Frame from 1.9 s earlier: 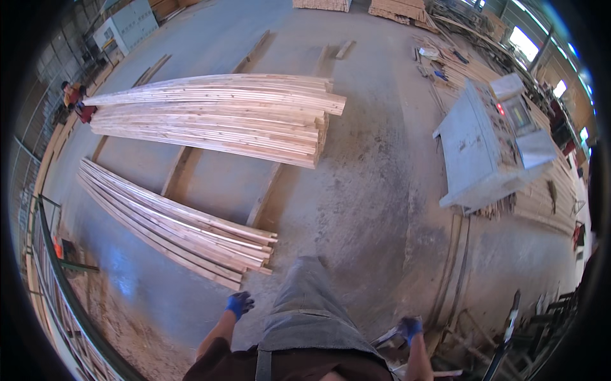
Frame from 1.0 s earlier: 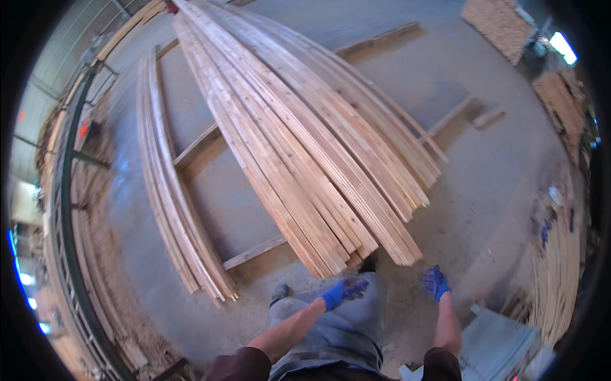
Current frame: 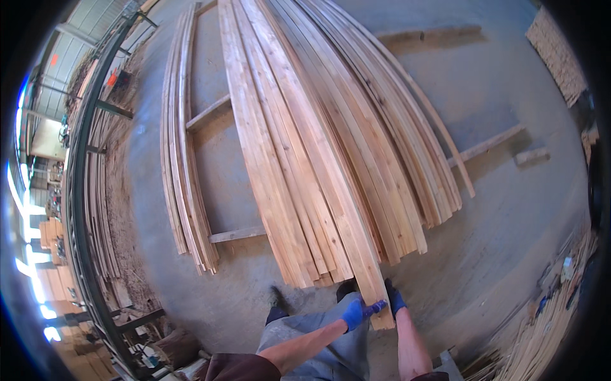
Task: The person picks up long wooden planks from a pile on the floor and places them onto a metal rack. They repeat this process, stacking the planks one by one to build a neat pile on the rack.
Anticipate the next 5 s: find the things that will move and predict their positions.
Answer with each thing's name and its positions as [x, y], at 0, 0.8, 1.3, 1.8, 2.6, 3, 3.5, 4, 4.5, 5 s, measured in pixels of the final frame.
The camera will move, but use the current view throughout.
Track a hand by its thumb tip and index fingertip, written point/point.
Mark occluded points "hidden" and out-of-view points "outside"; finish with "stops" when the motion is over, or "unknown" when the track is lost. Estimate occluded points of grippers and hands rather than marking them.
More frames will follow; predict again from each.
bundle of long pale wooden planks: [320, 152] [146, 144] [122, 180] [106, 221] [82, 222] [71, 249] [74, 250] [71, 246] [72, 252] [77, 272]
left hand: [383, 302]/[381, 296] [180, 286]/[198, 275] [147, 265]/[166, 270] [119, 277]/[129, 276] [113, 314]/[118, 316] [84, 304]/[89, 300] stops
right hand: [388, 278]/[375, 288] [245, 260]/[240, 263] [172, 275]/[173, 279] [139, 292]/[142, 299] [86, 263]/[95, 264] [75, 266]/[80, 266] [83, 273]/[86, 274] stops

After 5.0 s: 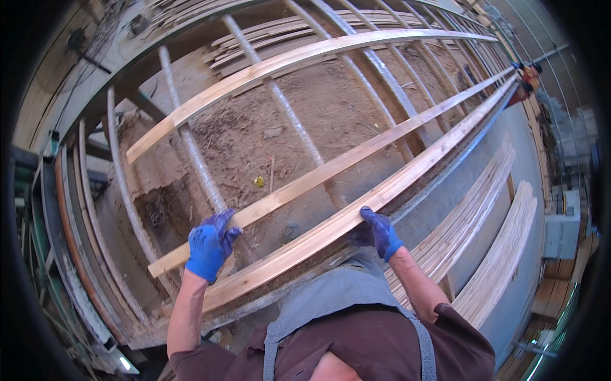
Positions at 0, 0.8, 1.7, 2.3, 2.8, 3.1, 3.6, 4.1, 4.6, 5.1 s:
bundle of long pale wooden planks: [358, 186] [310, 186] [252, 184] [312, 167] [326, 219] [334, 223] [423, 165] [340, 222] [306, 246] [330, 186]
left hand: [236, 229]/[231, 212] [232, 214]/[218, 195] [242, 201]/[226, 185] [279, 244]/[262, 212] [296, 259]/[274, 232] [299, 262]/[279, 232] [292, 271]/[272, 241] [292, 281]/[271, 262] [280, 286]/[253, 254] [266, 264]/[242, 239]
right hand: [364, 209]/[355, 216] [314, 203]/[284, 170] [315, 244]/[286, 228] [286, 211]/[283, 185] [303, 235]/[302, 212] [308, 236]/[305, 215] [300, 245]/[296, 223] [296, 256]/[290, 236] [283, 257]/[280, 232] [288, 132]/[283, 106]

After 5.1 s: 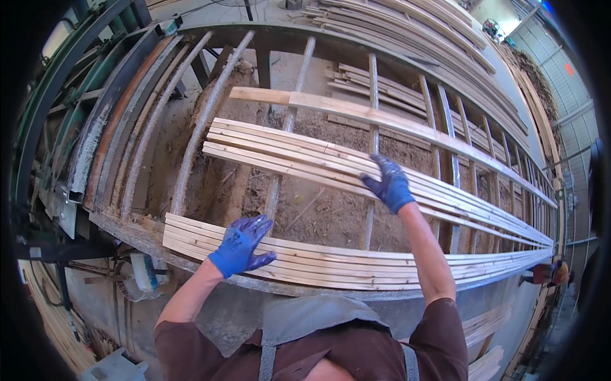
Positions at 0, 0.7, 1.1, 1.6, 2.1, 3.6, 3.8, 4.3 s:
bundle of long pale wooden planks: [368, 233] [318, 210] [314, 238] [307, 240] [301, 247] [410, 249] [420, 246] [418, 257]
left hand: [275, 254]/[274, 222] [301, 210]/[288, 175] [291, 233]/[277, 197] [283, 222]/[267, 195] [276, 280]/[267, 240] [314, 187]/[303, 183] [323, 193]/[311, 193] [312, 199]/[299, 222]
right hand: [364, 174]/[374, 154] [366, 192]/[376, 192] [358, 212]/[368, 213] [353, 216]/[363, 214] [355, 218]/[363, 215] [245, 332]/[248, 331] [243, 335]/[245, 334] [295, 336]/[295, 335]

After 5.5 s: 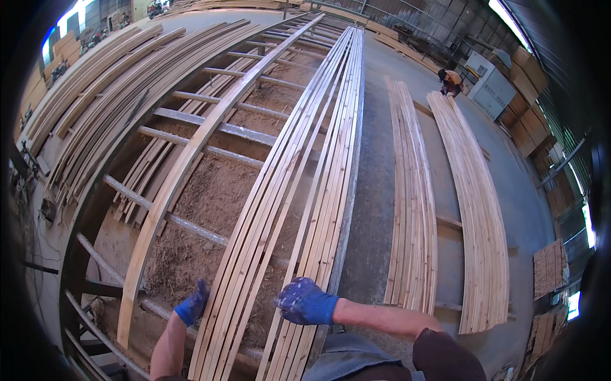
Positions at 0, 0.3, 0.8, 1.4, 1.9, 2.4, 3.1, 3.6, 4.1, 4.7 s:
bundle of long pale wooden planks: [296, 186] [297, 194] [305, 190] [298, 198] [314, 202] [316, 209] [320, 210] [310, 208] [302, 207] [297, 205]
left hand: [202, 282]/[219, 292] [259, 340]/[256, 337] [277, 364]/[267, 364] [281, 323]/[280, 320] [280, 319]/[265, 322] [276, 314]/[258, 315] [217, 307]/[200, 299] [234, 305]/[235, 309] [238, 311]/[235, 309] [221, 307]/[213, 298]
right hand: [286, 308]/[281, 303] [282, 300]/[280, 296] [266, 298]/[269, 287] [296, 302]/[293, 296] [340, 311]/[336, 306] [351, 327]/[347, 322] [350, 332]/[345, 327] [326, 327]/[322, 322] [324, 310]/[320, 304] [254, 313]/[267, 302]

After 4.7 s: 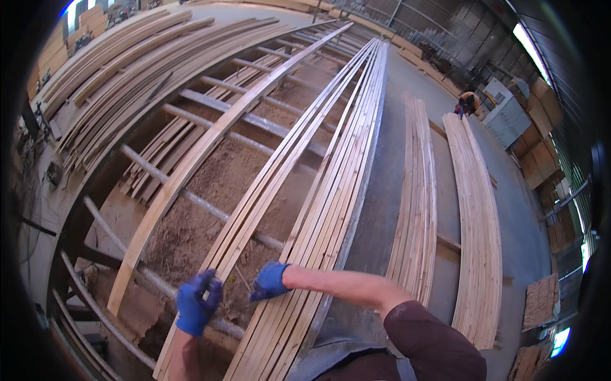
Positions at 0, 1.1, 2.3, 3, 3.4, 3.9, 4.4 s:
bundle of long pale wooden planks: [310, 195] [318, 181] [324, 185] [340, 180] [340, 180] [345, 180] [364, 189]
left hand: [222, 286]/[215, 276] [247, 318]/[235, 316] [248, 283]/[247, 289] [219, 263]/[230, 277] [226, 269]/[209, 269] [246, 287]/[232, 273] [293, 286]/[278, 265]
right hand: [253, 297]/[267, 289] [256, 289]/[259, 278] [304, 285]/[303, 280] [322, 298]/[320, 292] [324, 304]/[323, 298] [332, 311]/[330, 305] [392, 353]/[390, 350]

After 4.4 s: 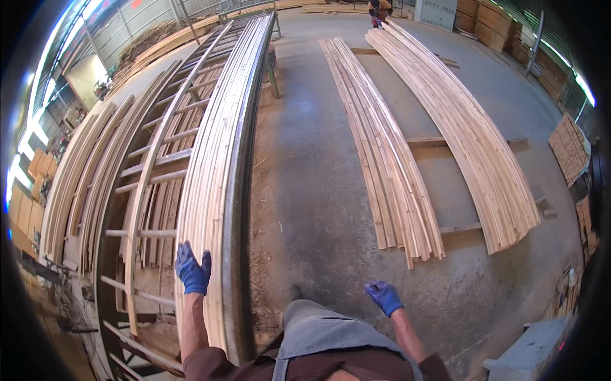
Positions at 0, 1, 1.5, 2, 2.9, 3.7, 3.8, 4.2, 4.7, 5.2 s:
narrow stack of wooden planks: hidden [521, 149] [521, 149] [521, 149] [528, 167] [535, 157] [535, 158] [520, 176] stops
left hand: [202, 262]/[183, 251] [464, 261]/[466, 259] [477, 232]/[476, 237] [516, 213]/[514, 217] [526, 211]/[518, 216] [534, 200]/[526, 204] [534, 202]/[525, 205] [524, 208]/[517, 211] [526, 210]/[518, 212] [533, 225]/[523, 226]
right hand: [361, 288]/[361, 285] [472, 327]/[467, 328] [528, 265]/[524, 263] [533, 219]/[527, 229] [527, 216]/[522, 220] [534, 200]/[532, 205] [534, 201]/[531, 206] [532, 216]/[528, 224] [529, 213]/[521, 225] [532, 222]/[525, 232]

